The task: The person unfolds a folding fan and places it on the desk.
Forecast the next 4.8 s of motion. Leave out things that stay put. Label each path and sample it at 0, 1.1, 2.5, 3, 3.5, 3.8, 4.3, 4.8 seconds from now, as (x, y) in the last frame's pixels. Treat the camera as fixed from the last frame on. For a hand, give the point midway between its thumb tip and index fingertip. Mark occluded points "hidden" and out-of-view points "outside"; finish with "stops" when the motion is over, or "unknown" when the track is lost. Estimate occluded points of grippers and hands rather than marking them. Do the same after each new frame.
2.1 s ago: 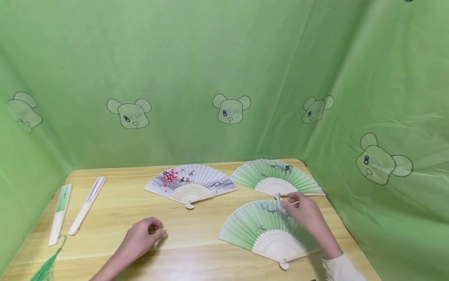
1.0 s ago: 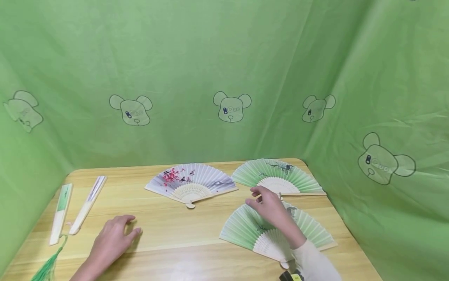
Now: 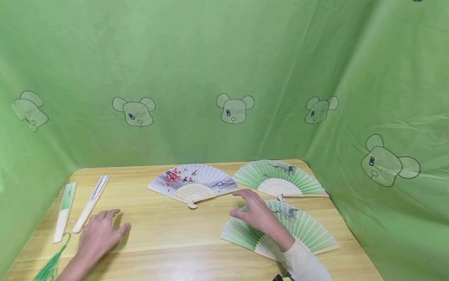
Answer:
gray folding fan with red blossoms: (91, 204) (91, 204) (96, 203) (96, 205) (97, 208) (97, 212) (101, 213) (106, 215)
left hand: (137, 215) (118, 210) (105, 213) (108, 216) (110, 220) (110, 223) (111, 225) (116, 225)
right hand: (242, 201) (228, 206) (212, 212) (209, 212) (203, 213) (200, 214) (194, 215) (191, 213)

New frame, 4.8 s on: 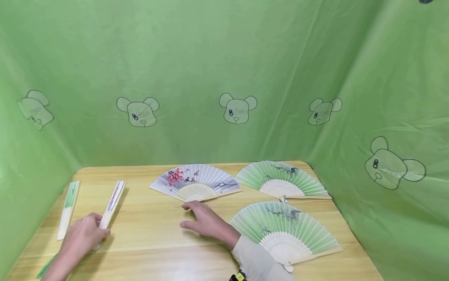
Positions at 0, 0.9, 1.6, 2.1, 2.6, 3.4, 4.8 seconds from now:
gray folding fan with red blossoms: (109, 213) (118, 215) (131, 221) (139, 224) (150, 223) (155, 223) (179, 222)
left hand: (118, 224) (128, 225) (140, 230) (148, 235) (156, 235) (160, 236) (183, 235)
right hand: (193, 213) (184, 214) (178, 214) (175, 216) (176, 216) (176, 211) (200, 210)

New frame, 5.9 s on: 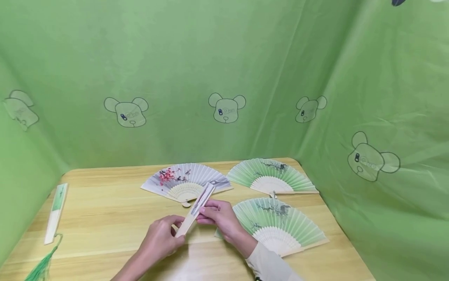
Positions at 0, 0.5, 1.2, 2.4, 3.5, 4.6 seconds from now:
gray folding fan with red blossoms: (192, 215) (197, 213) (197, 215) (194, 212) (194, 211) (193, 203)
left hand: (196, 228) (202, 223) (203, 221) (201, 219) (201, 217) (198, 216)

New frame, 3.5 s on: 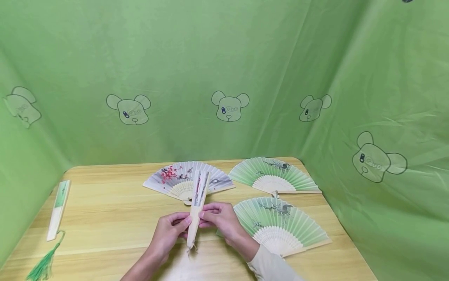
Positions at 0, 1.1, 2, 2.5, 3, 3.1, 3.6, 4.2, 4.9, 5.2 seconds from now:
gray folding fan with red blossoms: (196, 209) (195, 202) (195, 201) (193, 199) (193, 198) (193, 198) (191, 196) (191, 194) stops
left hand: (203, 216) (200, 215) (199, 212) (196, 214) (194, 212) (193, 212) (190, 211) (187, 210) (184, 207) (183, 208)
right hand: (211, 212) (214, 209) (216, 209) (217, 207) (220, 207) (220, 206) (221, 205) (223, 204) stops

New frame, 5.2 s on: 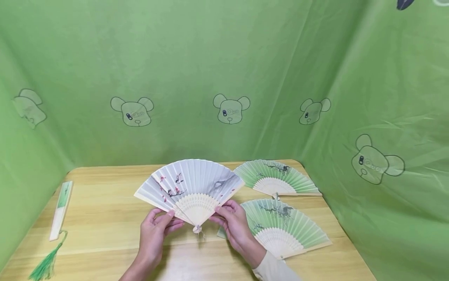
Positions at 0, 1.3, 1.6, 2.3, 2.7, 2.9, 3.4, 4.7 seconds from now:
gray folding fan with red blossoms: (192, 192) (193, 188) (194, 187) (194, 186) (193, 186) (193, 186) (192, 187) (161, 189)
left hand: (185, 209) (183, 209) (183, 209) (183, 209) (182, 209) (181, 209) (177, 207) (143, 205)
right hand: (227, 206) (232, 204) (232, 204) (233, 203) (233, 203) (234, 202) (239, 199) (226, 205)

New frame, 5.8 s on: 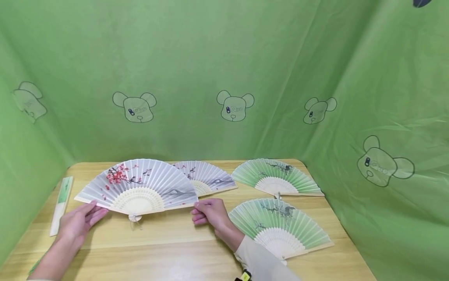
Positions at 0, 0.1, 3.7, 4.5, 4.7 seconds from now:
gray folding fan with red blossoms: (138, 187) (136, 188) (110, 194) stops
right hand: (206, 204) (202, 204) (176, 206) stops

